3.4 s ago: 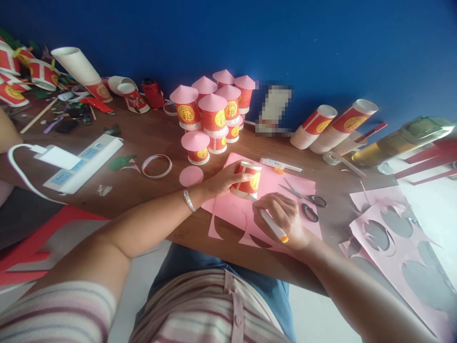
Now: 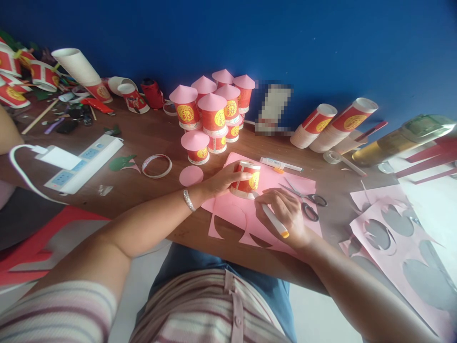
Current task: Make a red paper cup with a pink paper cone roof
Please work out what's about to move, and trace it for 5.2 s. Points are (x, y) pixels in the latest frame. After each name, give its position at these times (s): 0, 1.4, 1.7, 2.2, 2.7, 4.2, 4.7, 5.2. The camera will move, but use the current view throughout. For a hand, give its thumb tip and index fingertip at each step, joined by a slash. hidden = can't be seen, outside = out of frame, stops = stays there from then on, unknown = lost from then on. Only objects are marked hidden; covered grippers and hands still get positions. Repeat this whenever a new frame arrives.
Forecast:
white marker with orange end: (273, 219) (273, 222) (273, 220) (272, 221) (271, 223) (266, 232) (275, 224) (273, 223)
right hand: (263, 200)/(257, 208) (262, 201)/(258, 211) (265, 200)/(261, 211) (264, 202)/(258, 212) (261, 203)/(256, 212) (249, 214)/(247, 223) (260, 205)/(256, 212) (259, 203)/(256, 211)

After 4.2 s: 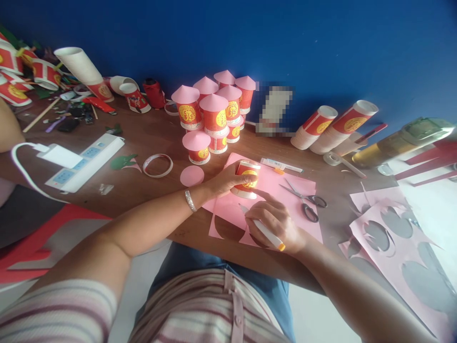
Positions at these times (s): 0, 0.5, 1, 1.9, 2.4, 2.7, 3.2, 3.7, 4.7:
white marker with orange end: (267, 232) (275, 225) (274, 224) stops
right hand: (250, 215)/(248, 224) (261, 205)/(257, 212) (260, 203)/(257, 211) (262, 205)/(258, 213) (260, 204)/(255, 210) (262, 203)/(258, 210) (262, 205)/(257, 213) (261, 205)/(256, 213) (259, 203)/(257, 211)

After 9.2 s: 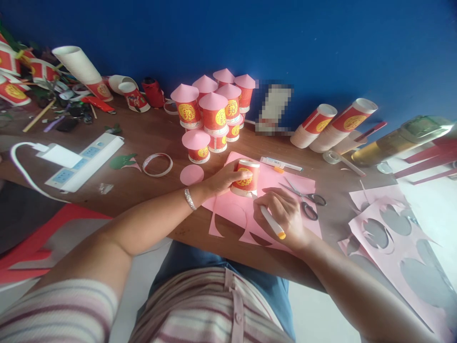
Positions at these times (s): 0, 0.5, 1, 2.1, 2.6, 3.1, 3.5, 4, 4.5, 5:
red paper cup with gold emblem: (246, 178) (245, 179) (246, 178) hidden (245, 177) (247, 172) (251, 173) (246, 171) stops
white marker with orange end: (271, 221) (271, 221) (276, 227) (263, 196) (266, 192) (264, 199) (267, 193) (270, 191) (270, 191) (266, 186)
right hand: (262, 201)/(258, 212) (261, 202)/(256, 211) (261, 206)/(257, 214) (261, 190)/(253, 183) (264, 189)/(257, 182) (264, 193)/(254, 187) (264, 188)/(257, 184) (264, 184)/(261, 183) (263, 185)/(259, 184) (261, 184)/(258, 176)

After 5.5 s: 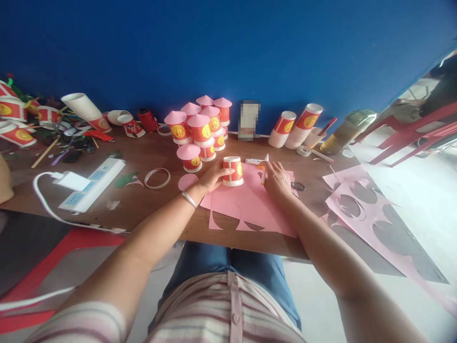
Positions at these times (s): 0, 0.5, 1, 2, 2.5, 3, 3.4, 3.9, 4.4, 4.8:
red paper cup with gold emblem: (233, 171) (233, 172) (234, 178) (236, 189) stops
white marker with orange end: (265, 170) (263, 171) (268, 174) (251, 168) (267, 160) (262, 162) (262, 161) (256, 164) (257, 152) (257, 152)
orange marker cap: (261, 168) (260, 168) (259, 169) (238, 167) (237, 166) (238, 169) (238, 171) (239, 171) (243, 168) (243, 168)
white marker with teal end: (259, 160) (259, 160) (259, 160) (259, 160) (259, 160) (259, 160) (259, 160) (259, 160) (259, 160) (264, 151)
right hand: (264, 172)/(259, 167) (266, 172)/(257, 169) (261, 170)/(261, 170) (239, 169)/(243, 169) (255, 161)/(249, 165) (251, 164)/(253, 172) (250, 162)/(252, 172) (258, 170)/(259, 171) (270, 164)/(267, 167) (270, 161)/(268, 162)

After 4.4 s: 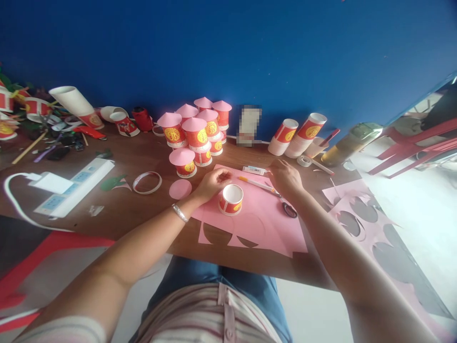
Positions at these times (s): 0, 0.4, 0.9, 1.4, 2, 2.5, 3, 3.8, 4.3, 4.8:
red paper cup with gold emblem: (231, 200) (231, 200) (231, 200) (231, 200) (231, 200) (231, 200) (231, 200) (244, 156) (242, 163) (240, 161)
white marker with teal end: (261, 170) (261, 169) (244, 172) (243, 166) (246, 158) (265, 145) (274, 145) (288, 132) (269, 152) (268, 159)
left hand: (234, 182)/(232, 177) (233, 181)/(231, 178) (232, 175)/(231, 171) (230, 171)/(229, 170) (233, 166)/(232, 167) (231, 166)/(230, 168) (228, 165)/(232, 164) (245, 144)/(256, 148) (239, 141)/(255, 151) (239, 145)/(249, 154)
right hand: (269, 173)/(266, 176) (269, 170)/(267, 170) (245, 174)/(243, 175) (243, 168)/(243, 168) (248, 158)/(248, 159) (268, 146)/(272, 148) (281, 135)/(284, 147) (311, 120)/(298, 138) (275, 143)/(275, 158) (260, 159)/(266, 165)

